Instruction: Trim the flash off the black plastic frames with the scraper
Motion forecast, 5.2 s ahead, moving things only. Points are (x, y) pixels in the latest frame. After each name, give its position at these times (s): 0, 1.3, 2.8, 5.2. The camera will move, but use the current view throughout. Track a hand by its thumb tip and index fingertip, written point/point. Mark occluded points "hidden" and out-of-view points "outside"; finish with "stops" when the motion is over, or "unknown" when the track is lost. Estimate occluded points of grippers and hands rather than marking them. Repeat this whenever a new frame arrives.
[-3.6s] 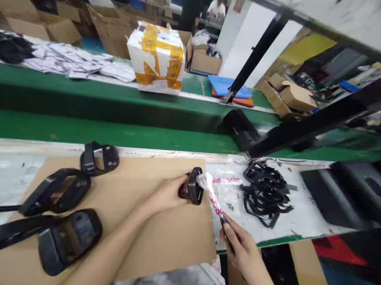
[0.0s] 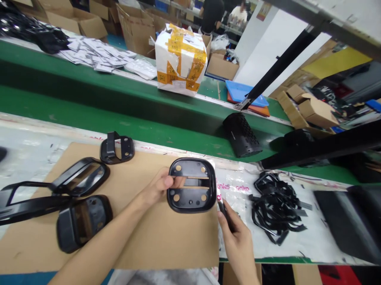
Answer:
tape-wrapped hammer with black handle: (223, 207) (210, 206) stops
black plastic frame with handle: (191, 185) (192, 166) (196, 168) hidden
black plastic frame with handle: (117, 148) (117, 148) (117, 148) (154, 145)
left hand: (172, 176)/(168, 188) (175, 149)/(177, 174) (189, 168)/(187, 150) (153, 139)/(145, 121)
right hand: (220, 213)/(221, 201) (205, 178)/(200, 174) (212, 168)/(208, 161) (253, 197)/(246, 192)

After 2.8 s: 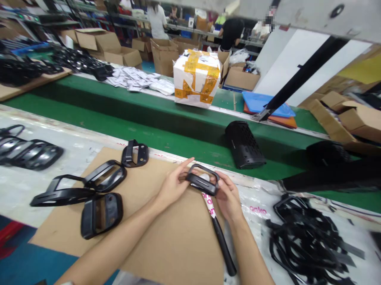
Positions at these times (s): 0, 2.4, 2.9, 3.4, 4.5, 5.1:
black plastic frame with handle: (135, 154) (163, 153) (194, 182) (199, 172) (202, 186) (198, 189)
left hand: (195, 178)/(195, 160) (160, 148)/(157, 132) (202, 184)/(196, 182) (198, 167)/(196, 168) (199, 169)/(204, 173) (202, 179)/(202, 175)
right hand: (218, 181)/(216, 173) (268, 222)/(260, 214) (271, 222)/(259, 224) (263, 176)/(256, 171) (212, 172)/(217, 180) (207, 181)/(209, 178)

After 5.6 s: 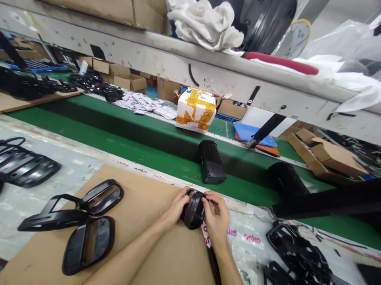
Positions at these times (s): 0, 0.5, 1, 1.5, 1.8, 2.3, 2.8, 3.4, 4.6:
black plastic frame with handle: (194, 209) (193, 210) (198, 210) (199, 216) (194, 202) (184, 195) (184, 188) (193, 186) (194, 185)
left hand: (194, 192)/(194, 195) (197, 193)/(196, 201) (200, 197)/(199, 197) (205, 210)/(206, 200) (196, 191)/(194, 188) (183, 180)/(183, 186) (183, 177)/(180, 188) (192, 195)/(189, 188) (193, 195)/(186, 173)
right hand: (205, 199)/(205, 198) (203, 198)/(205, 195) (208, 204)/(203, 187) (202, 204)/(205, 189) (208, 199)/(211, 196) (187, 212)/(181, 206) (192, 204)/(188, 200) (200, 199)/(197, 188) (200, 200)/(197, 195)

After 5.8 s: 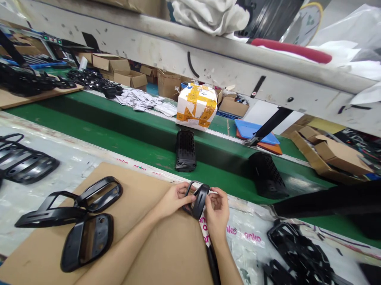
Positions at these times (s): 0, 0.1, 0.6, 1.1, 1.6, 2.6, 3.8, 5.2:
black plastic frame with handle: (198, 200) (200, 204) (204, 204) (205, 203) (201, 196) (194, 202) (197, 207) (194, 216)
black U-shaped plastic strip: (190, 188) (191, 190) (194, 192) (195, 192) (192, 187) (206, 199) hidden hidden
left hand: (197, 196)/(195, 190) (198, 200)/(198, 193) (197, 209)/(198, 187) (202, 208)/(204, 197) (197, 200)/(197, 191) (195, 187)/(198, 193) (195, 190)/(198, 194) (196, 189)/(188, 205)
right hand: (207, 194)/(211, 189) (210, 195)/(212, 193) (216, 195)/(217, 196) (216, 194)/(217, 194) (211, 195)/(213, 191) (216, 192)/(214, 192) (210, 197)/(207, 197) (209, 202)/(198, 197)

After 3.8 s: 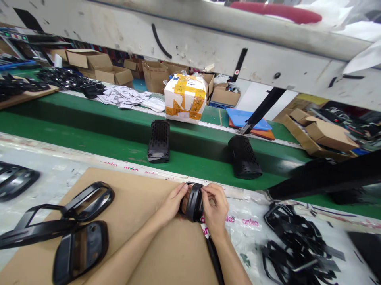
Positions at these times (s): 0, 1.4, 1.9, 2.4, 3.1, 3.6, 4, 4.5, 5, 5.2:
tape-wrapped hammer with black handle: (210, 241) (210, 241) (210, 241) (210, 241) (210, 241) (210, 241) (219, 242) (207, 261) (214, 254) (221, 252)
black plastic frame with handle: (193, 202) (191, 211) (198, 205) (196, 206) (188, 221) (182, 202) (183, 202) (188, 202) (188, 201) (191, 199)
left hand: (190, 185)/(194, 188) (190, 184)/(183, 201) (190, 182)/(193, 198) (192, 189)/(192, 202) (190, 205)/(187, 203) (183, 188)/(184, 186) (181, 187)/(185, 186) (181, 193)/(186, 183) (178, 196)/(177, 196) (183, 197)/(177, 200)
right hand: (205, 190)/(202, 191) (204, 196)/(193, 192) (213, 195)/(202, 187) (211, 194)/(202, 189) (194, 204)/(190, 200) (204, 222)/(205, 209) (216, 237)/(220, 236) (205, 262)/(209, 248) (218, 264)/(213, 244) (225, 266)/(216, 249)

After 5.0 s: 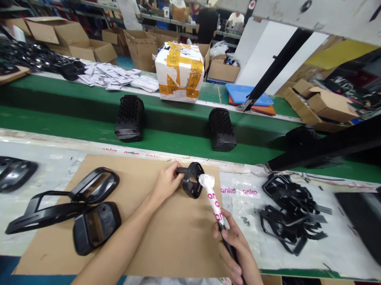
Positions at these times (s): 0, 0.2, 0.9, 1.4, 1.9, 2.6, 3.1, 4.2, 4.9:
tape-wrapped hammer with black handle: (220, 219) (227, 217) (226, 222) (226, 221) (230, 217) (256, 220) (247, 215) hidden (217, 209)
black plastic frame with handle: (192, 179) (194, 177) (201, 186) (200, 185) (202, 186) (200, 183) (199, 184) (187, 180) (185, 179)
left hand: (181, 175)/(181, 175) (186, 175)/(181, 178) (184, 187)/(196, 176) (183, 188)/(191, 185) (184, 189)/(192, 187) (184, 189)/(189, 185) (184, 189)/(189, 185) (176, 180)/(179, 181) (174, 177)/(178, 178)
right hand: (223, 226)/(217, 212) (229, 228)/(220, 216) (229, 230)/(223, 218) (231, 231)/(224, 220) (234, 231)/(230, 220) (246, 230)/(245, 218) (239, 232)/(240, 218) unknown

